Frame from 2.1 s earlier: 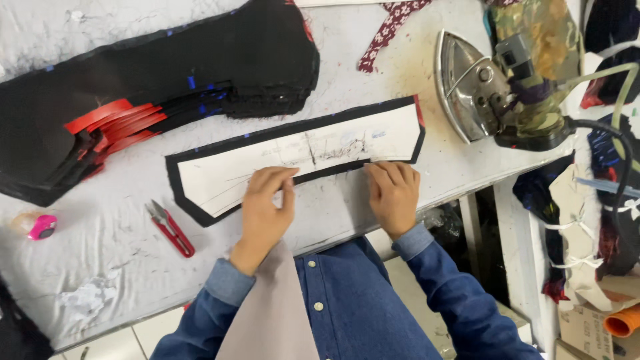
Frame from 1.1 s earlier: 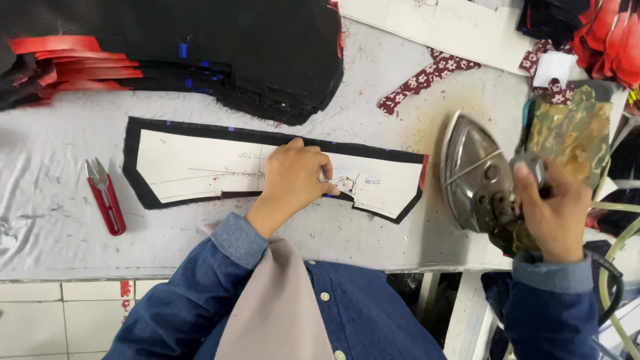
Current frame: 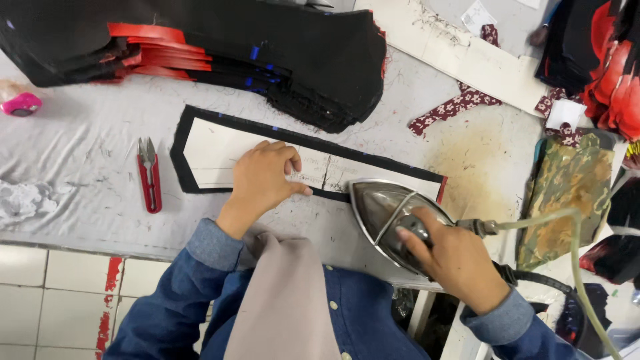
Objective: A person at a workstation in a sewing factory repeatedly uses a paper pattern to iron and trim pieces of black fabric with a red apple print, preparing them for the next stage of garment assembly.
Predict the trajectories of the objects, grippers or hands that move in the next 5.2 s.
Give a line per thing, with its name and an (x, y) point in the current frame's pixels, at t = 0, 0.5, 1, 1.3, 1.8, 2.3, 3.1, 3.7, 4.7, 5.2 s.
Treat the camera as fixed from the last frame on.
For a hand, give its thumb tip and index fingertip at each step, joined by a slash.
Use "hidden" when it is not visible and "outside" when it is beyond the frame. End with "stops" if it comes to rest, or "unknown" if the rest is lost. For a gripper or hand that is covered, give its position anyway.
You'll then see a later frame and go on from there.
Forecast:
steam iron: (400, 222) (362, 235) (340, 208) (372, 208) (310, 208) (285, 190) (513, 218) (513, 218) (513, 218) hidden
white paper collar pattern: (318, 168) (318, 168) (318, 168) (318, 168) (318, 168) (318, 168) (318, 168) (325, 171) (234, 238) (234, 238)
black apple-print fabric piece: (315, 143) (314, 147) (309, 145) (307, 144) (302, 145) (318, 164) (318, 164) (318, 164) (300, 176) (199, 40)
left hand: (312, 199)/(295, 181) (310, 192)/(295, 182) (268, 200)/(250, 167) (261, 193)/(250, 167) (255, 179)/(246, 165) (192, 162)/(203, 152) (261, 193)/(235, 154) (195, 205)/(176, 174) (206, 147)/(204, 141) outside
right hand: (404, 241)/(415, 220) (352, 270)/(368, 240) (324, 245)/(339, 218) (365, 231)/(386, 212) (287, 246)/(315, 223) (258, 217)/(285, 191) (508, 188)/(521, 183) (375, 180)/(386, 187) unknown

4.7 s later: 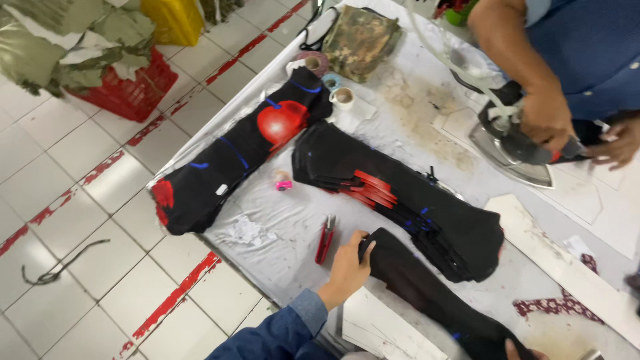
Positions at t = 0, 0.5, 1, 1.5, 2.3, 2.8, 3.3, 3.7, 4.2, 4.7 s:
black apple-print fabric piece: (435, 298) (403, 195) (393, 187) stops
black apple-print fabric piece: (245, 150) (245, 150) (245, 150) (251, 155) (268, 149) (273, 284) (260, 253) (266, 254) stops
small white sticker label: (222, 189) (222, 189) (222, 189) (222, 189) (250, 183) (283, 263) hidden hidden hidden hidden
left hand: (374, 250)/(371, 245) (321, 155)/(315, 140) (205, 219)/(212, 206) (207, 204)/(208, 207) (204, 213)/(202, 190) (224, 261)/(234, 264) (270, 268)/(265, 278) (278, 280)/(263, 290) (285, 284)/(272, 292) (287, 282)/(270, 293)

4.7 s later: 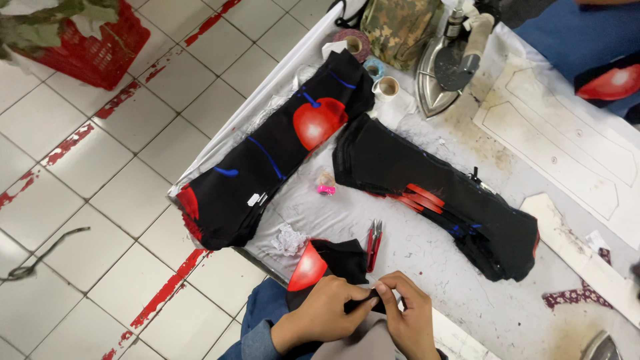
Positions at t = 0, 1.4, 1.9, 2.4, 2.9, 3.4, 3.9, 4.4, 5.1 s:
steam iron: (606, 350) (606, 350) (606, 350) (606, 350) (606, 350) (606, 350) (606, 350) (606, 350) outside
white paper collar pattern: (462, 342) (462, 342) (462, 342) (445, 345) (404, 348) (407, 356) stops
black apple-print fabric piece: (330, 268) hidden (251, 298) outside outside outside (563, 348) (547, 338) (577, 337)
right hand: (381, 289)/(377, 300) (319, 235)/(320, 238) (302, 267)/(306, 243) (491, 355)/(501, 357) (449, 353)/outside outside outside outside/(541, 355) outside

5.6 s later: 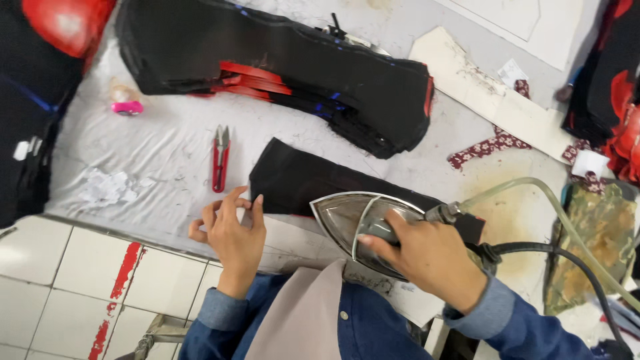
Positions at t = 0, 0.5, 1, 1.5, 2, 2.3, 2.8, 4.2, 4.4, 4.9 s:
steam iron: (375, 230) (281, 198) (428, 248) (529, 254) (532, 249) stops
white paper collar pattern: (320, 250) (320, 250) (320, 250) (320, 250) (320, 250) (320, 250) (332, 269) (354, 202) (356, 203) (347, 200)
black apple-print fabric piece: (335, 180) (335, 180) (335, 180) (377, 209) (374, 204) (376, 202) (401, 190) stops
left hand: (257, 202)/(246, 195) (190, 203)/(180, 193) (269, 161)/(257, 145) (270, 164)/(262, 172) (269, 149)/(250, 162) (248, 144)/(237, 150) (260, 209)/(262, 187) (275, 188)/(250, 190) (277, 187)/(253, 190) (297, 185)/(251, 186)
right hand: (368, 250)/(391, 224) (244, 217)/(287, 206) (436, 245)/(448, 254) (569, 232)/(569, 272) (611, 255)/(609, 243) (473, 265)/(474, 271) (433, 288)/(445, 289) (463, 241)/(483, 235) (465, 242)/(488, 237) (458, 242)/(481, 241)

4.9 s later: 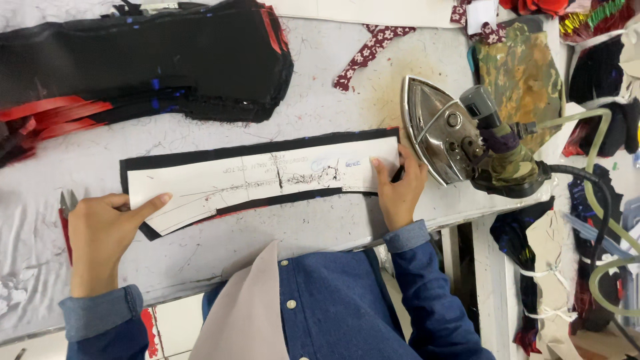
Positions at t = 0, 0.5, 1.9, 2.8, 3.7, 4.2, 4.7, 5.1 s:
white paper collar pattern: (272, 175) (272, 175) (258, 171) (271, 175) (272, 175) (276, 169) stops
red thread snips: (66, 218) (66, 218) (66, 218) (66, 218) (66, 218) (83, 223) (99, 228) (353, 236)
left hand: (170, 200)/(107, 230) (170, 199)/(111, 231) (149, 198)/(135, 194) (152, 206)/(132, 236) (133, 177)/(123, 182) (113, 186)/(97, 179) (81, 230)/(104, 242) (310, 231)/(324, 215)
right hand: (376, 165)/(398, 153) (382, 196)/(383, 178) (385, 193)/(391, 175) (379, 197)/(380, 183) (377, 195)/(378, 181) (379, 199)/(384, 178) (366, 199)/(364, 185) (343, 241)/(332, 244)

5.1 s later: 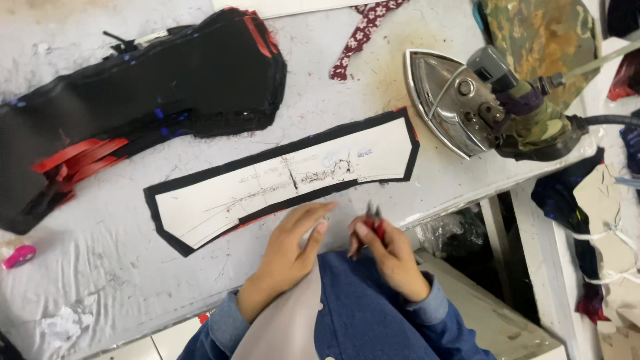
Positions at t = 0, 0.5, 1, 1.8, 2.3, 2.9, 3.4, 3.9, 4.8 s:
red thread snips: (370, 228) (387, 207) (364, 196) (360, 193) (364, 199) (256, 243) (236, 239) (236, 237) (186, 242)
left hand: (324, 230)/(336, 211) (352, 211)/(346, 175) (352, 208)/(347, 171) (350, 204)/(355, 174) (349, 219)/(363, 194) (235, 244)/(225, 215) (234, 246)/(224, 217) (232, 244)/(223, 216) (122, 240)/(105, 213)
right hand: (361, 234)/(350, 239) (392, 210)/(373, 223) (371, 196)/(358, 224) (364, 192)/(355, 221) (372, 198)/(358, 224) (265, 242)/(257, 273) (246, 237)/(241, 269) (246, 235)/(244, 265) (193, 258)/(198, 230)

